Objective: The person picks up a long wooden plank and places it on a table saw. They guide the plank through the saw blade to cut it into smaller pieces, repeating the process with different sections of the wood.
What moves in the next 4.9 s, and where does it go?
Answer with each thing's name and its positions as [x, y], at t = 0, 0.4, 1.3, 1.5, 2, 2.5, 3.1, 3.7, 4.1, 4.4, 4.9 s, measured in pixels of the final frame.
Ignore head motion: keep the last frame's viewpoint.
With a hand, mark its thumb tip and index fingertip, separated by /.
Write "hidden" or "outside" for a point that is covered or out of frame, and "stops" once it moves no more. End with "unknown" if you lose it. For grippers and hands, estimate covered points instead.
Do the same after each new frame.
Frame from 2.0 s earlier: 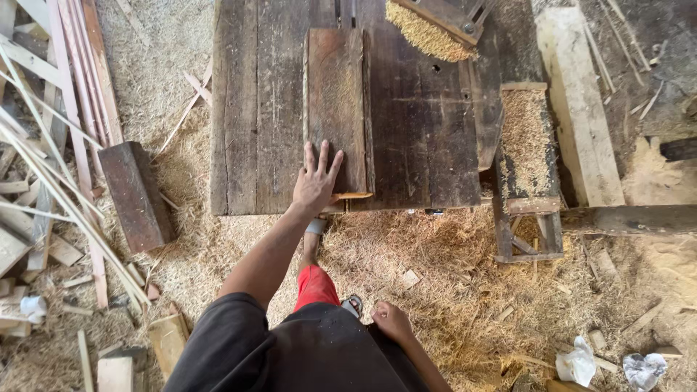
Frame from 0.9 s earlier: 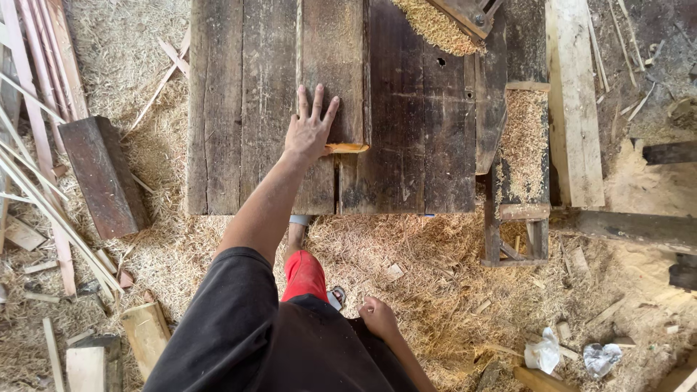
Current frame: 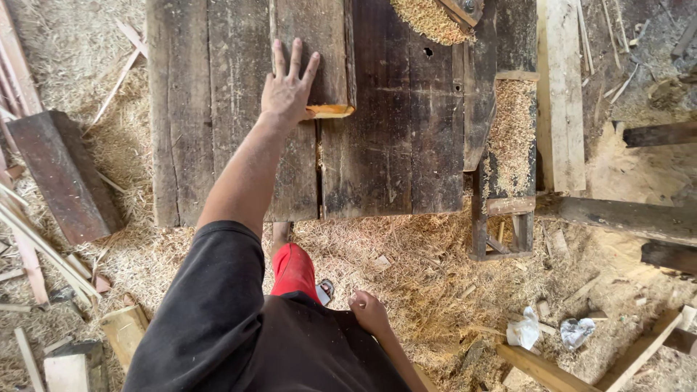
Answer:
brown wooden block with sawn side: [311, 50] [312, 49] [312, 49] [312, 60] [310, 55] [312, 49] [311, 44] [310, 36] [310, 31] [305, 25] [302, 13]
left hand: [307, 118]/[316, 51] [308, 107]/[315, 37] [311, 135]/[317, 76] [317, 177]/[320, 121] [305, 172]/[311, 120] [304, 144]/[311, 84] [299, 113]/[313, 55] [308, 109]/[314, 36] [308, 99]/[312, 26] [306, 83]/[312, 11] [309, 84]/[311, 11]
right hand: [349, 299]/[357, 290] [350, 298]/[358, 289] [341, 294]/[348, 284] [339, 294]/[346, 282] [346, 310]/[355, 298] [342, 296]/[350, 284] [342, 291]/[350, 280] [342, 285]/[350, 275] [341, 285]/[349, 276] [346, 291]/[353, 285] [387, 129]/[397, 131]

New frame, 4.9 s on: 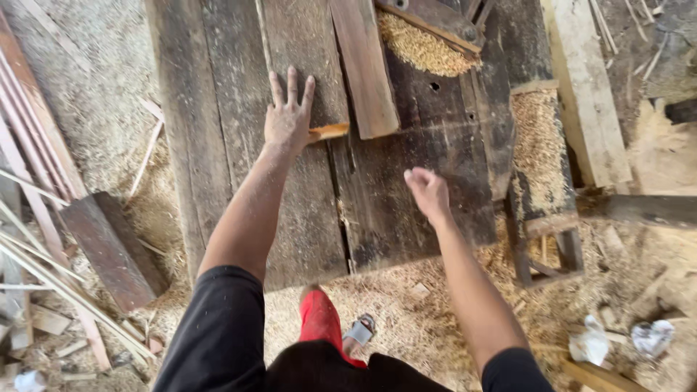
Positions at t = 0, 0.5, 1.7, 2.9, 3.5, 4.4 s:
brown wooden block with sawn side: [303, 60] [246, 48] [225, 169] [172, 213] stops
thin pale wooden offcut slab: [364, 65] [362, 57] [460, 315] [289, 383] hidden hidden
left hand: [319, 141]/[311, 74] [251, 129]/[246, 54] [259, 313]/[172, 312] outside outside [92, 363]/[93, 365]
right hand: [404, 171]/[414, 167] [396, 125]/[402, 125] [482, 367]/[464, 360] [313, 372]/[311, 359] outside [150, 359]/[174, 337]

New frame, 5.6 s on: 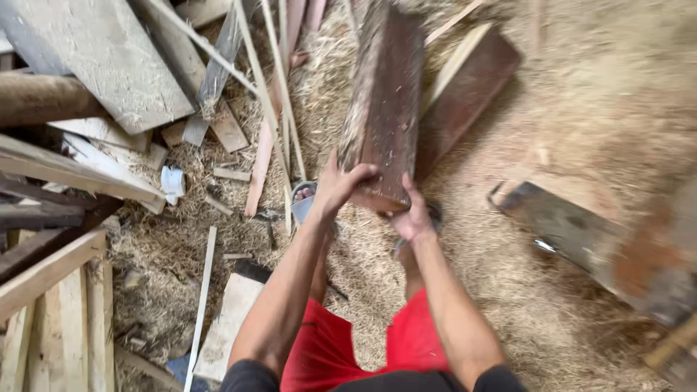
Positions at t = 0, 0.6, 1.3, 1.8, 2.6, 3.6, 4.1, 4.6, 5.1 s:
dark reddish-brown wooden block: [383, 107] outside outside outside outside outside outside outside outside
left hand: [363, 169]/[333, 151] outside outside outside outside outside outside outside outside
right hand: [402, 183]/[385, 182] outside outside outside outside outside outside outside outside

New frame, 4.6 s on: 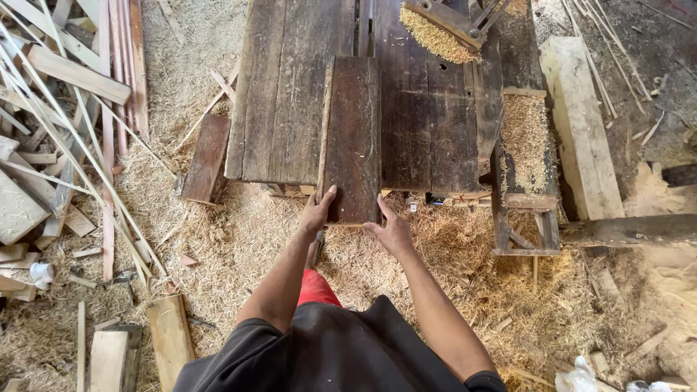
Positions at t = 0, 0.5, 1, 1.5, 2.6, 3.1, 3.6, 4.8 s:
dark reddish-brown wooden block: [351, 140] [351, 130] [351, 122] [358, 113] [355, 98] [353, 106] [352, 103] [353, 81]
left hand: [334, 188]/[316, 189] [340, 181]/[314, 177] [348, 213]/[358, 165] [352, 205]/[360, 154] [352, 187]/[360, 138] [351, 183]/[355, 131] [351, 178]/[353, 123] [351, 138]/[314, 119]
right hand: [362, 226]/[379, 194] [363, 216]/[379, 185] [366, 206]/[380, 176] [367, 196]/[381, 166] [366, 180]/[379, 151] [390, 202]/[414, 179] [399, 205]/[419, 185] [366, 151]/[386, 151]

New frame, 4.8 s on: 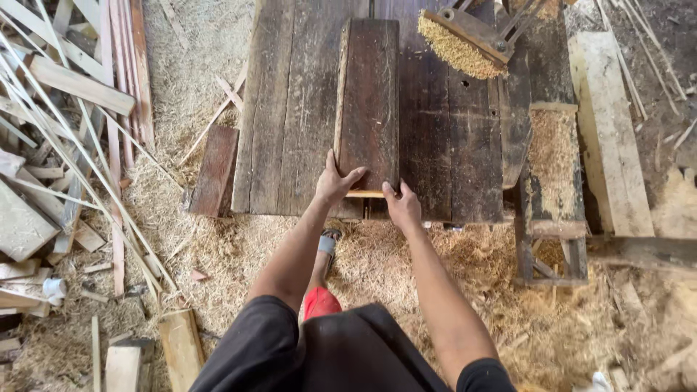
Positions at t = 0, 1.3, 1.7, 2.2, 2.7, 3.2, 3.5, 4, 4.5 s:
left hand: [366, 169]/[326, 146] [359, 179]/[322, 158] [356, 154]/[322, 148] [357, 145]/[325, 139] [358, 140]/[326, 134] [357, 138]/[324, 133] [358, 137]/[324, 132] [359, 134]/[327, 127] [357, 129]/[325, 124]
right hand: [383, 183]/[403, 179] [381, 208]/[399, 179] [380, 197]/[399, 169] [420, 224]/[446, 200] [428, 234]/[454, 210] [429, 227]/[452, 210] [431, 225]/[452, 211] [430, 231]/[446, 221] [435, 227]/[439, 230]

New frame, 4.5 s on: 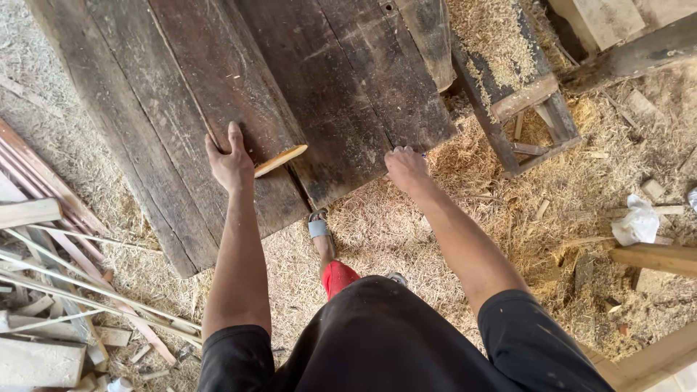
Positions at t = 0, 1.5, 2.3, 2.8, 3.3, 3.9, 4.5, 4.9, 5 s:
dark reddish-brown wooden block: [227, 78] [232, 55] [218, 63] [216, 51] [219, 65] [224, 72] [213, 54] [207, 41] [207, 41]
left hand: [233, 121]/[203, 133] [225, 99]/[204, 96] [214, 86]/[186, 104] [215, 79]/[189, 103] [258, 129]/[212, 75] [232, 118]/[204, 54] [225, 107]/[197, 38] [216, 100]/[194, 31] [215, 99]/[194, 30]

